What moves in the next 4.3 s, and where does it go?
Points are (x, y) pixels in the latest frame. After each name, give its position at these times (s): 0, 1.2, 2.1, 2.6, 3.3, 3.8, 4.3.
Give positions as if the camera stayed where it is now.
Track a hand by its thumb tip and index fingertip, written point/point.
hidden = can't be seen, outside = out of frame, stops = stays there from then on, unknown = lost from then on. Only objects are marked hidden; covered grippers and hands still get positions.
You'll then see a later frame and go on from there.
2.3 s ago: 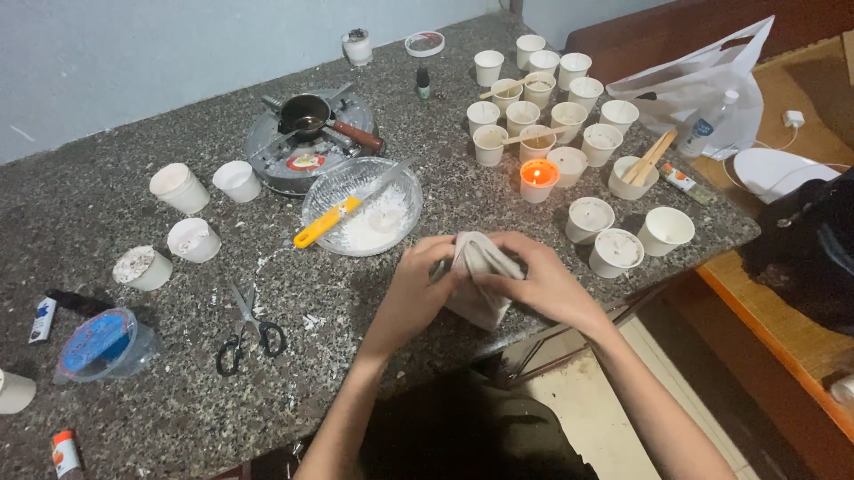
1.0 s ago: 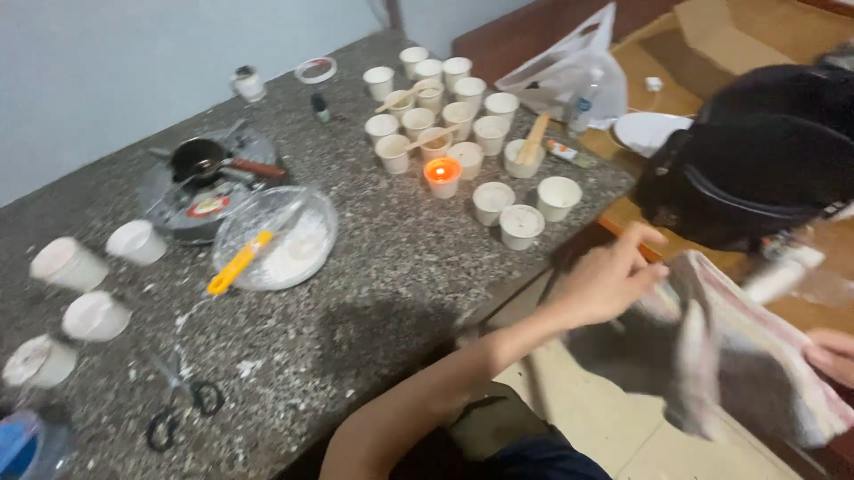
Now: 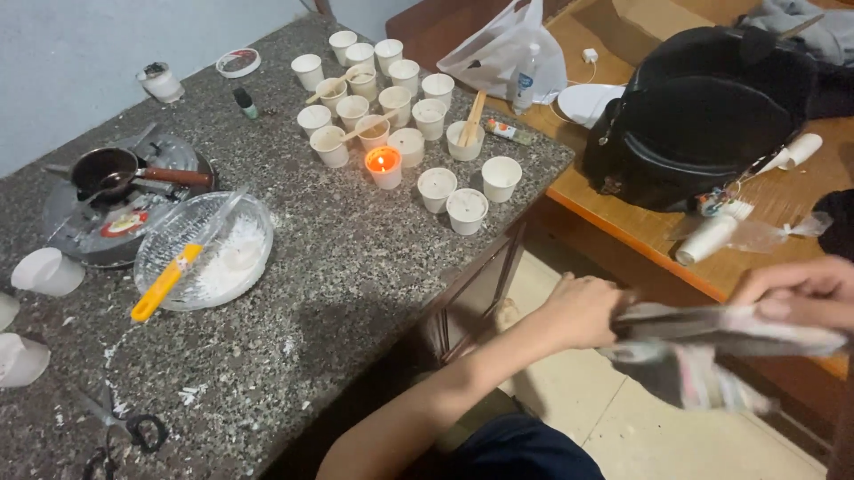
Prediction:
striped cloth towel: (707, 349) (645, 300) (310, 314) (305, 297) (289, 341) (286, 349) (270, 303)
left hand: (616, 331)/(645, 305) (688, 284)/(714, 254) (106, 265)/(166, 290) (163, 284)/(181, 297) (144, 308)/(167, 313) (119, 305)/(155, 304) (4, 309)/(54, 300)
right hand: (754, 307)/(720, 319) (692, 341)/(712, 328) (377, 281)/(394, 259) (327, 271)/(312, 243) (434, 298)/(386, 253) (387, 305)/(378, 287) (404, 213)/(410, 198)

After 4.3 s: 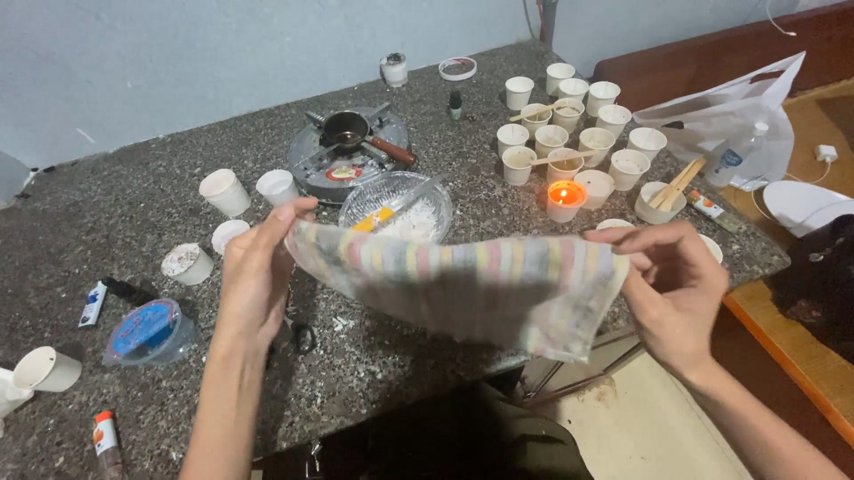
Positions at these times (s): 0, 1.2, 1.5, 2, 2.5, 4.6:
striped cloth towel: (460, 287) (428, 257) (460, 296) (497, 276) (511, 314) outside
black-handled scissors: (294, 333) (294, 333) (294, 333) (294, 333) (294, 333) (102, 408)
left hand: (296, 212)/(316, 217) (277, 241)/(284, 222) (337, 242)/(348, 249) (509, 282)/(488, 253) (497, 310)/(494, 305) (94, 382)/(121, 353)
right hand: (607, 257)/(624, 246) (584, 212)/(585, 232) (549, 223)/(566, 233) (520, 263)/(486, 253) (559, 285)/(562, 284) outside

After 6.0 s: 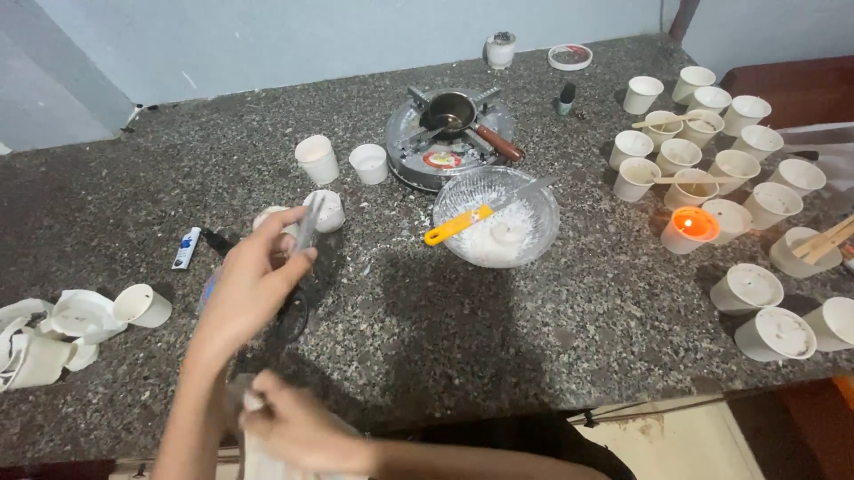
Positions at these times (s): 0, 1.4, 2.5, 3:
striped cloth towel: (274, 451) (432, 376) (514, 340) (516, 329)
black-handled scissors: (295, 277) (323, 294) stops
left hand: (307, 252)/(313, 214) (404, 325)/(434, 324) (501, 340)/(482, 294) (489, 347)/(470, 298)
right hand: (246, 414)/(241, 405) (428, 315)/(417, 293) (538, 328)/(539, 279) (561, 315)/(550, 270)

